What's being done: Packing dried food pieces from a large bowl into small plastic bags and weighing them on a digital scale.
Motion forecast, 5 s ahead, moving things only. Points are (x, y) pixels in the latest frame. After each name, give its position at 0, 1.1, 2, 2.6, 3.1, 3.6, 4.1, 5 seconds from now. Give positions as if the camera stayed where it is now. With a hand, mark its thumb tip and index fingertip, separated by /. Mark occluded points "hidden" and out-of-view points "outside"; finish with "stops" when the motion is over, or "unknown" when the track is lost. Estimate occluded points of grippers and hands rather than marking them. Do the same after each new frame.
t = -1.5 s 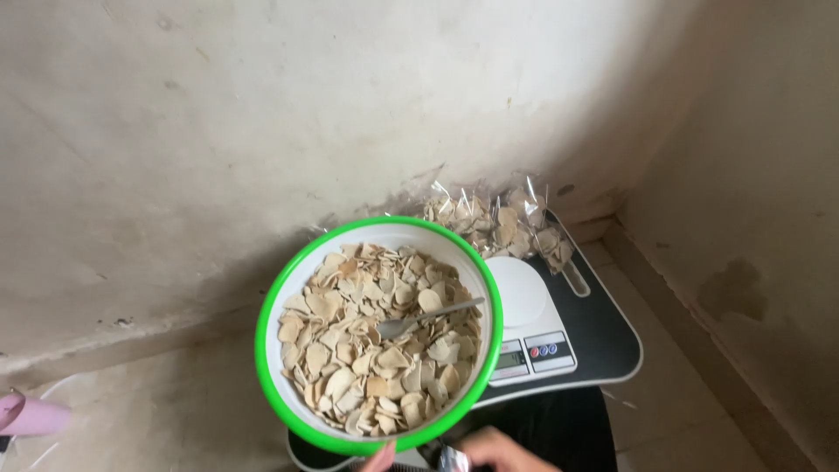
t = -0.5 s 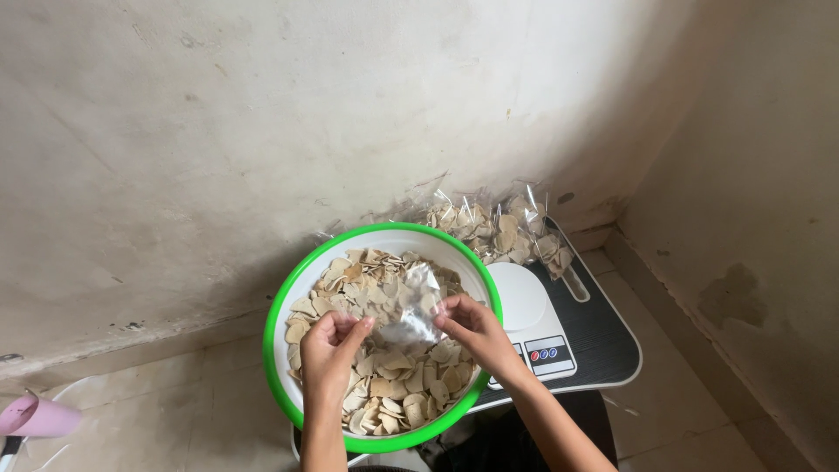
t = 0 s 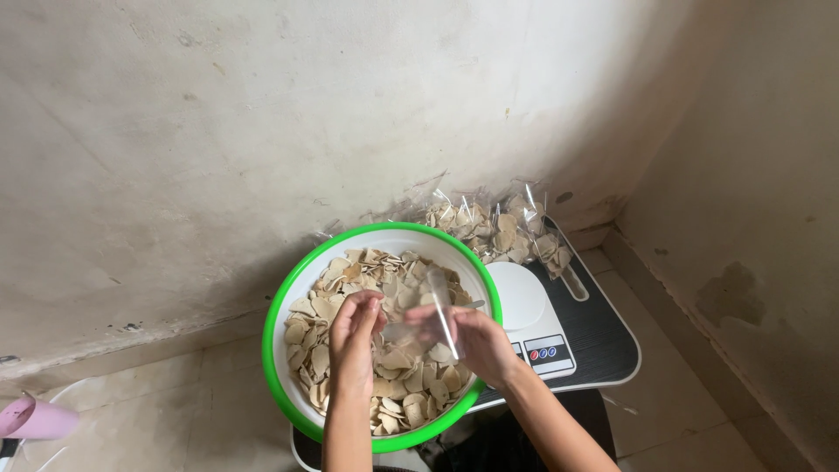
small clear plastic bag: (417, 321) (406, 320) (429, 287) (404, 316) (414, 318) (404, 314) (374, 301) (376, 303)
left hand: (379, 306)/(382, 295) (403, 278)/(408, 273) (419, 279)/(421, 263) (419, 286)/(411, 273) (424, 344)/(423, 272) (416, 328)/(420, 269) (387, 318)/(362, 266) (387, 319)/(363, 268)
right hand: (449, 315)/(425, 323) (388, 320)/(398, 292) (421, 284)/(425, 277) (425, 305)/(400, 288) (448, 286)/(407, 297) (433, 275)/(405, 297) (438, 321)/(441, 310) (446, 324)/(438, 321)

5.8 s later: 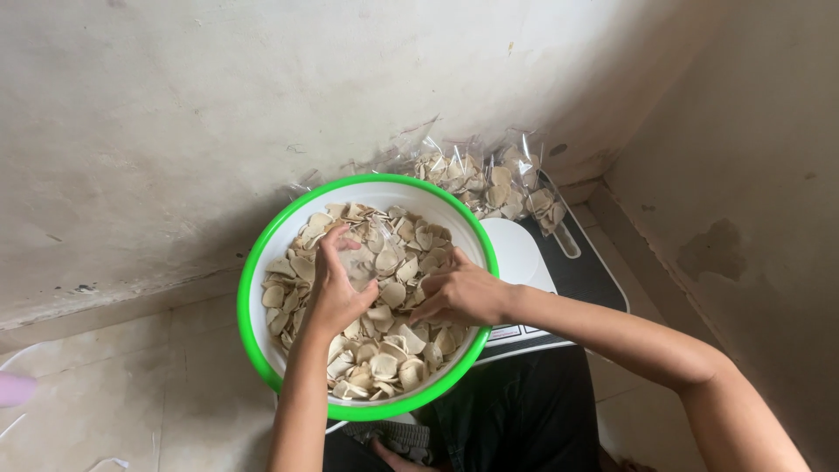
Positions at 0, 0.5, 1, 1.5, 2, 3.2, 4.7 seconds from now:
metal spoon: (412, 321) (410, 333) (419, 218) (388, 219) (443, 250) (454, 287) (378, 218)
right hand: (427, 318)/(416, 318) (437, 319)/(420, 322) (446, 209)/(438, 205) (412, 208)/(407, 207) (452, 233)/(447, 240) (468, 279)/(460, 280) (412, 218)/(406, 199)

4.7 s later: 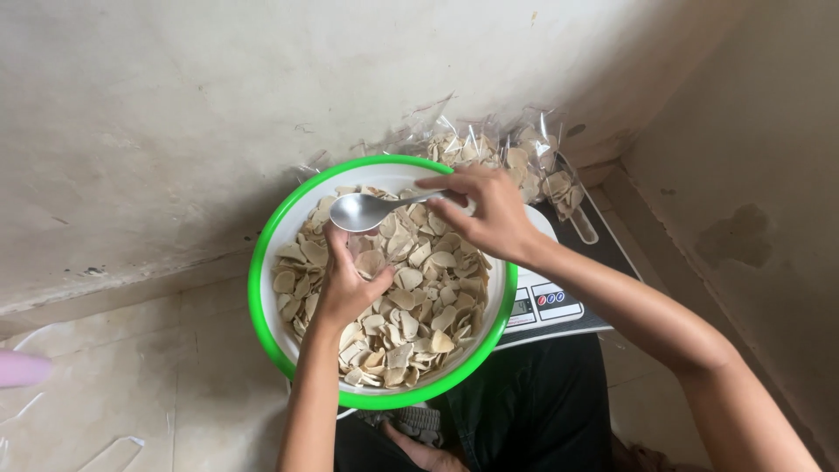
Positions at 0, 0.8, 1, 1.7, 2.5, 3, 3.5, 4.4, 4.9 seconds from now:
small clear plastic bag: (370, 252) (378, 243) (381, 243) (358, 236) (363, 237) (363, 237) (370, 234) (368, 231) (366, 229)
metal spoon: (393, 203) (357, 205) (374, 210) (444, 225) (432, 289) (435, 259) (406, 170) (416, 258) (431, 263)
left hand: (392, 270)/(357, 212) (413, 274)/(377, 213) (411, 280)/(374, 214) (386, 256)/(344, 209) (385, 259)/(343, 212) (388, 257)/(344, 211) (401, 266)/(361, 213) (401, 259)/(357, 212) (393, 257)/(349, 208)
right hand: (428, 204)/(422, 184) (364, 217)/(371, 224) (389, 216)/(389, 212) (450, 212)/(446, 216) (445, 277)/(432, 281) (459, 236)/(446, 244) (440, 162)/(431, 155) (424, 256)/(415, 257) (450, 258)/(438, 259)

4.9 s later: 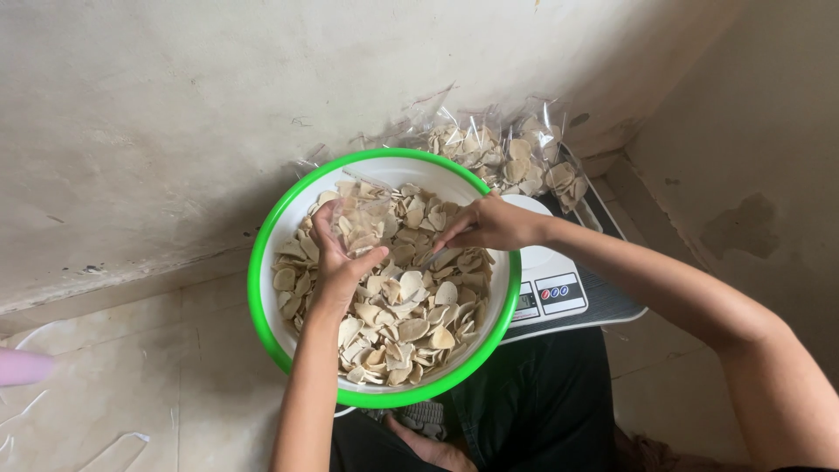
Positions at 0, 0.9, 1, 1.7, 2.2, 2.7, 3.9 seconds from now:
small clear plastic bag: (363, 220) (367, 222) (364, 223) (366, 223) (366, 223) (376, 231) (371, 228)
metal spoon: (430, 254) (443, 127) (454, 165) (418, 283) (427, 276) (407, 175) (459, 276)
right hand: (450, 249)/(438, 250) (471, 113)/(468, 114) (477, 147)/(475, 154) (438, 277)/(422, 280) (449, 263)/(431, 268) (449, 165)/(430, 160) (474, 268)/(460, 273)

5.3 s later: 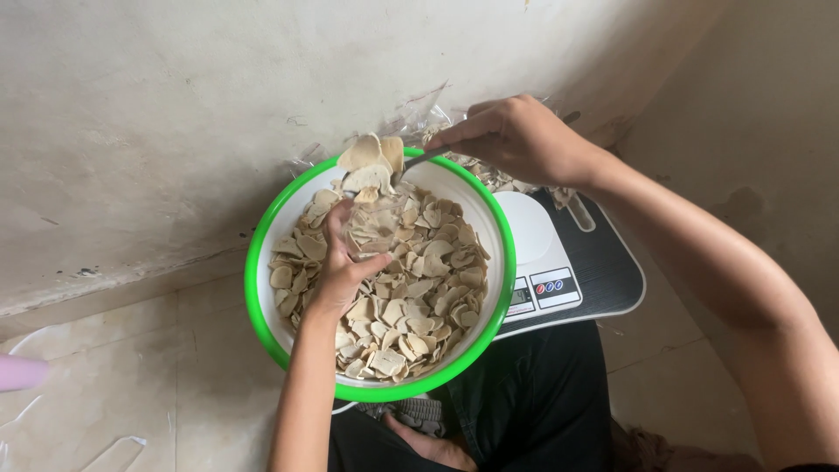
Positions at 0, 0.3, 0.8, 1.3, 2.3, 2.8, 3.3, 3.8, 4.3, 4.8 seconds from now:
small clear plastic bag: (374, 224) (370, 228) (354, 222) (362, 222) (361, 222) (341, 221) (343, 207) (388, 228) (386, 230) (368, 263)
metal spoon: (413, 161) (405, 169) (446, 205) (442, 258) (390, 163) (430, 209) (461, 235) stops
left hand: (398, 255)/(359, 196) (394, 259)/(360, 199) (388, 250)/(352, 195) (395, 252)/(363, 198) (392, 260)/(356, 202) (384, 240)/(346, 192) (375, 233)/(326, 200) (405, 255)/(383, 206) (405, 257)/(386, 221) (387, 278)/(364, 242)
right hand: (454, 148)/(432, 147) (442, 159)/(429, 153) (466, 192)/(454, 196) (458, 257)/(442, 257) (434, 154)/(413, 148) (457, 192)/(448, 194) (372, 263)/(376, 212) (410, 245)/(405, 234) (409, 246)/(404, 217) (515, 238)/(502, 221)

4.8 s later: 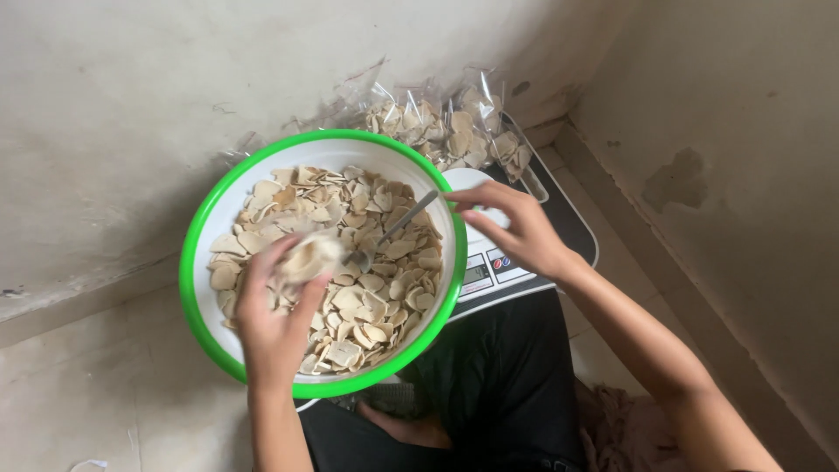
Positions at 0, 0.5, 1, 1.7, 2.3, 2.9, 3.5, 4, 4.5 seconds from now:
small clear plastic bag: (308, 260) (334, 276) (344, 280) (380, 282) (380, 282) (510, 194) (475, 200) stops
left hand: (329, 274)/(299, 238) (351, 297)/(323, 262) (366, 299)/(336, 267) (408, 302)/(377, 264) (414, 307)/(358, 248) (356, 331)/(321, 287) (347, 347)/(309, 302) (319, 353)/(273, 317) (314, 356)/(267, 323)
right hand: (461, 218)/(448, 202) (509, 282)/(505, 256) (507, 273)/(508, 253) (414, 282)/(403, 249) (411, 275)/(400, 248) (530, 179)/(533, 178) (504, 209)/(509, 199) (547, 208)/(559, 192) (548, 208)/(559, 192)

